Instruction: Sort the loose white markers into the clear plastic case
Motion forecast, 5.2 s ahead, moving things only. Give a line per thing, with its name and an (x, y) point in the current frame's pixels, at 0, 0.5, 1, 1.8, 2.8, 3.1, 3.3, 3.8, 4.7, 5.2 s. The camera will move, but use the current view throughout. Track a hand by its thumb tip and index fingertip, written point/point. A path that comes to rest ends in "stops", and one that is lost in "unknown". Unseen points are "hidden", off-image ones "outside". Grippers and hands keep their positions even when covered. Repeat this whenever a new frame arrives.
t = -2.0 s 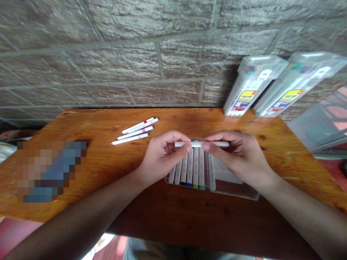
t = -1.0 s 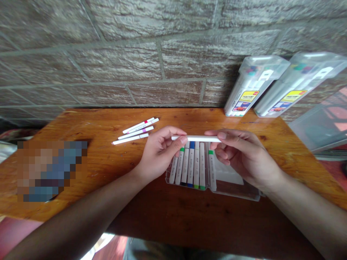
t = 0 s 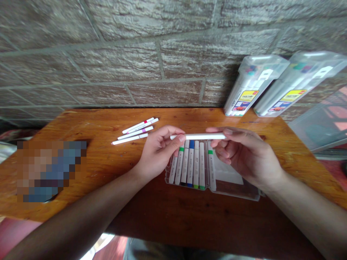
white marker: (198, 136) (199, 137) (199, 137) (200, 133) (203, 135) (202, 135) (203, 136) (207, 136) (207, 137) (205, 142)
left hand: (190, 136)/(185, 137) (190, 136)/(185, 137) (189, 136)/(186, 140) (178, 133)/(188, 130) (184, 143)/(194, 129) (181, 139)/(192, 129) (182, 138)/(194, 130) (189, 142)/(195, 134) (188, 139)/(189, 139) (196, 144)/(192, 142)
right hand: (221, 132)/(209, 129) (222, 129)/(209, 129) (218, 129)/(211, 130) (222, 123)/(216, 125) (220, 124)/(216, 125) (221, 124)/(217, 126) (222, 124)/(217, 126) (226, 121)/(221, 124) (229, 124)/(221, 129) (202, 145)/(206, 140)

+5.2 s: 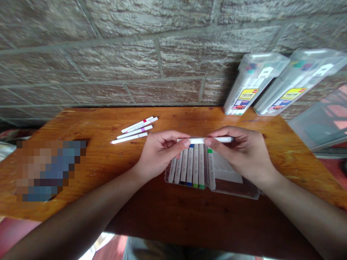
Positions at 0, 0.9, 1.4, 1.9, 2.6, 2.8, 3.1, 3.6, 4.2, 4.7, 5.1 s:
white marker: (205, 141) (204, 152) (204, 151) (202, 148) (199, 142) (197, 140) (196, 137) (195, 135) (196, 132) stops
left hand: (195, 143)/(192, 141) (195, 153)/(198, 153) (195, 149)/(197, 149) (192, 145)/(193, 145) (181, 135)/(184, 136) (178, 133)/(181, 134) (176, 131)/(179, 132) (175, 129)/(177, 128) (174, 123)/(178, 124) (174, 124)/(180, 124) (176, 129)/(185, 123)
right hand: (202, 143)/(206, 139) (196, 156)/(205, 158) (197, 159)/(199, 151) (197, 155)/(194, 144) (205, 144)/(200, 142) (208, 141)/(201, 137) (212, 138)/(205, 134) (217, 136)/(206, 131) (220, 131)/(209, 126) (218, 128)/(212, 127) (217, 126)/(214, 126)

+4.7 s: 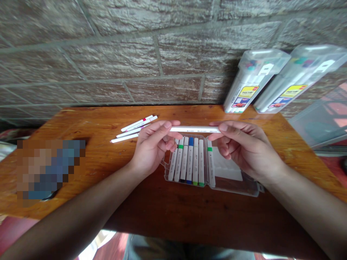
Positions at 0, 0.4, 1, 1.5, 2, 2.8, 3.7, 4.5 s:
white marker: (196, 129) (197, 129) (198, 130) (199, 130) (200, 130) (202, 133) (206, 148) (205, 148)
left hand: (174, 122)/(180, 122) (176, 127)/(184, 121) (176, 129)/(186, 122) (178, 129)/(186, 124) (180, 132)/(186, 126) (184, 132)/(185, 130) (198, 152)/(196, 149) (198, 151)/(200, 150)
right hand: (218, 126)/(211, 125) (217, 123)/(213, 124) (217, 123)/(213, 124) (218, 123)/(214, 124) (218, 123)/(215, 124) (215, 127)/(213, 129) (197, 155)/(201, 151) (197, 156)/(201, 154)

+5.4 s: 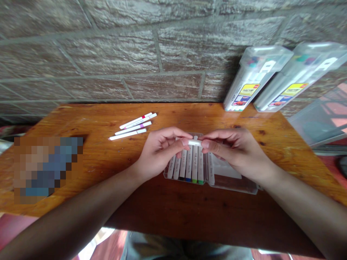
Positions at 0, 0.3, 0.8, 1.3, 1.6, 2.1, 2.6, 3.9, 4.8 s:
white marker: (202, 144) (199, 142) (197, 136) (197, 134) (197, 134) (197, 134) (198, 132) (203, 127) (202, 132)
left hand: (191, 141)/(193, 140) (185, 135)/(189, 135) (180, 129)/(183, 130) (179, 128)/(181, 128) (179, 127)/(181, 128) (179, 128)/(180, 128) (177, 126)/(181, 127) (182, 128)/(190, 122) (185, 130)/(185, 130)
right hand: (198, 144)/(198, 147) (202, 142)/(198, 140) (209, 134)/(204, 134) (216, 134)/(206, 131) (217, 133)/(209, 131) (221, 134)/(208, 129) (222, 133)/(209, 128) (225, 123)/(218, 122) (212, 127)/(209, 131)

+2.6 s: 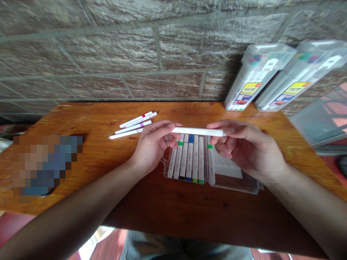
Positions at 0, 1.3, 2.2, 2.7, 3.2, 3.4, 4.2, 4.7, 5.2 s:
white marker: (199, 131) (204, 126) (203, 132) (205, 142) (206, 146) (205, 145) (195, 136) (191, 134) (190, 137)
left hand: (178, 125)/(181, 126) (182, 127)/(191, 121) (185, 129)/(186, 129) (201, 146)/(193, 142) (200, 150)/(200, 147) (199, 147)/(197, 145) (180, 125)/(181, 127) (176, 121)/(177, 122) (175, 121)/(177, 120)
right hand: (223, 132)/(210, 127) (226, 122)/(219, 121) (213, 126)/(210, 130) (199, 147)/(203, 142) (196, 152)/(205, 150) (197, 151)/(200, 147) (200, 143)/(196, 138) (202, 149)/(194, 133) (200, 160)/(192, 135)

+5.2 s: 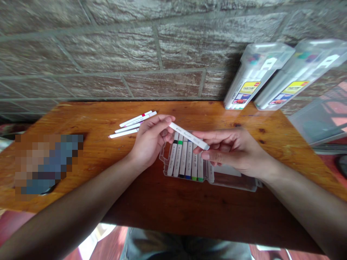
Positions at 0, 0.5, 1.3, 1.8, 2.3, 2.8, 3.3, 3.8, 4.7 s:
white marker: (189, 136) (192, 142) (191, 137) (187, 135) (194, 142) (204, 158) (203, 158) (194, 133) (205, 157)
left hand: (174, 119)/(177, 119) (179, 123)/(180, 123) (183, 126)/(188, 121) (184, 124)/(190, 123) (189, 143)/(194, 128) (199, 163)/(214, 153) (200, 162)/(206, 153) (183, 134)/(182, 128) (197, 153)/(198, 151)
right hand: (199, 158)/(191, 134) (203, 146)/(195, 140) (200, 152)/(194, 143) (199, 166)/(190, 152) (197, 153)/(195, 149) (200, 148)/(194, 146) (201, 149)/(193, 147) (205, 140)/(201, 132) (204, 177)/(199, 157)

